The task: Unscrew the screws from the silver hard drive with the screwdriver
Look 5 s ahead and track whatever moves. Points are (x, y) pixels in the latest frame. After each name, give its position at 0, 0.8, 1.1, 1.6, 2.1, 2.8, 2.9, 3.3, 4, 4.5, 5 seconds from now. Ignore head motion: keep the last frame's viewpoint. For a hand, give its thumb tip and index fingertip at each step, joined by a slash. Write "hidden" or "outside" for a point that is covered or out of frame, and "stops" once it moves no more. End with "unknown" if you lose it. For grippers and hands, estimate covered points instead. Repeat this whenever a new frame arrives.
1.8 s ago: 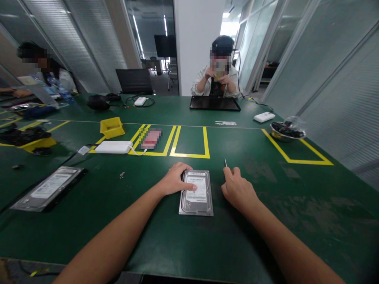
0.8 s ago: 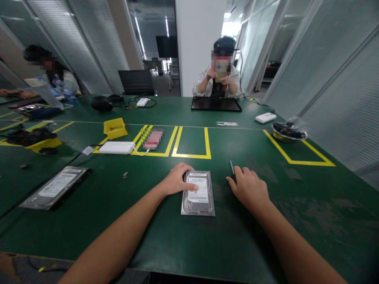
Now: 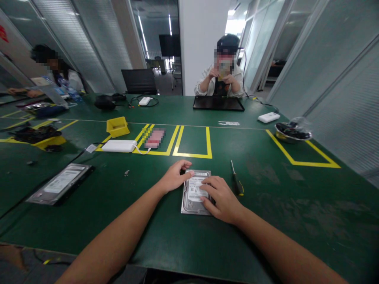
small silver screw: hidden hidden hidden hidden hidden hidden hidden (187, 169) (204, 170) (210, 170) (211, 171)
left hand: (193, 173)/(192, 165) (128, 172)/(127, 171) (124, 177)/(123, 177) (127, 176)/(124, 178) (125, 176)/(123, 179) (143, 168)/(140, 167) (153, 166)/(152, 163) (187, 168)/(187, 169) (202, 171)/(205, 172) (208, 170)/(212, 169) (210, 172)/(212, 171)
right hand: (203, 199)/(199, 191) (204, 199)/(199, 191) (204, 199)/(198, 191) (204, 198)/(198, 190) (204, 199)/(199, 191) (202, 221)/(197, 191) stops

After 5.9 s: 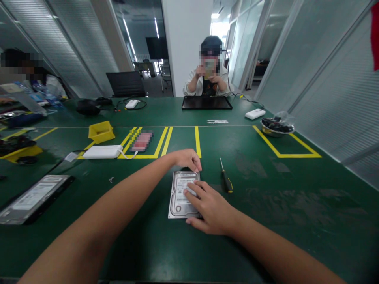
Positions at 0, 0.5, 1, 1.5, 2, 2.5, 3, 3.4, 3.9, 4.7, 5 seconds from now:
black and yellow screwdriver: (226, 177) (226, 177) (226, 177) (226, 177) (221, 166) (221, 166) (223, 144) (216, 139) (205, 151) (201, 155) (201, 155)
left hand: (197, 173)/(200, 171) (197, 173)/(201, 171) (197, 175)/(199, 170) (194, 174)/(196, 165) (196, 181)/(194, 172) (201, 186)/(195, 174) stops
right hand: (188, 223)/(184, 192) (188, 223)/(184, 192) (188, 223)/(184, 192) (186, 224)/(184, 194) (220, 180)/(223, 173) (223, 182)/(221, 175) (219, 158)/(215, 153) (210, 145)/(205, 133) (199, 150)/(200, 142) (198, 147)/(198, 148) (198, 148)/(198, 148)

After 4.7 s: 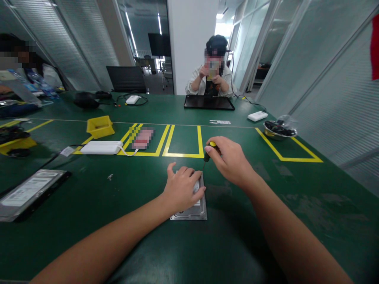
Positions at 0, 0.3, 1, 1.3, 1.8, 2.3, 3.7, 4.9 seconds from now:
left hand: (205, 186)/(203, 175) (205, 187)/(203, 175) (204, 186)/(203, 175) (204, 186)/(203, 175) (202, 185)/(201, 175) (201, 185)/(200, 175) (195, 183)/(199, 176) (189, 177)/(189, 168)

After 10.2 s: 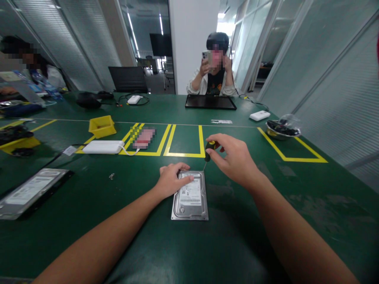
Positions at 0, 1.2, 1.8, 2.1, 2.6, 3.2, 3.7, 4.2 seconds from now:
black and yellow screwdriver: (208, 155) (213, 161) (220, 162) (225, 174) stops
left hand: (193, 177)/(189, 169) (191, 178)/(188, 170) (191, 178)/(189, 169) (191, 177)/(189, 169) (191, 177)/(189, 169) (189, 173)/(187, 167) (187, 171)/(187, 167) (186, 171)/(186, 167)
right hand: (210, 150)/(207, 143) (219, 180)/(214, 170) (221, 177)/(221, 171) (186, 207)/(190, 199) (183, 225)/(179, 206) (184, 222)/(180, 205) stops

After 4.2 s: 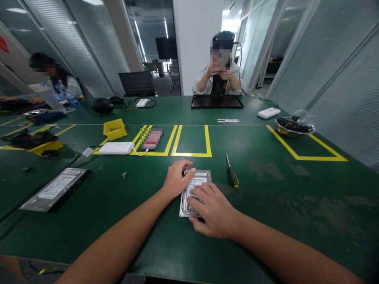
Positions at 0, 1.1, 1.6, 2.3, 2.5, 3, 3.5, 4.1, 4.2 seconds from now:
left hand: (192, 169)/(192, 166) (164, 166)/(164, 164) (131, 176)/(117, 179) (129, 176)/(122, 182) (128, 176)/(122, 181) (127, 176)/(122, 181) (119, 174)/(117, 182) (163, 165)/(162, 175) (169, 164)/(168, 174)

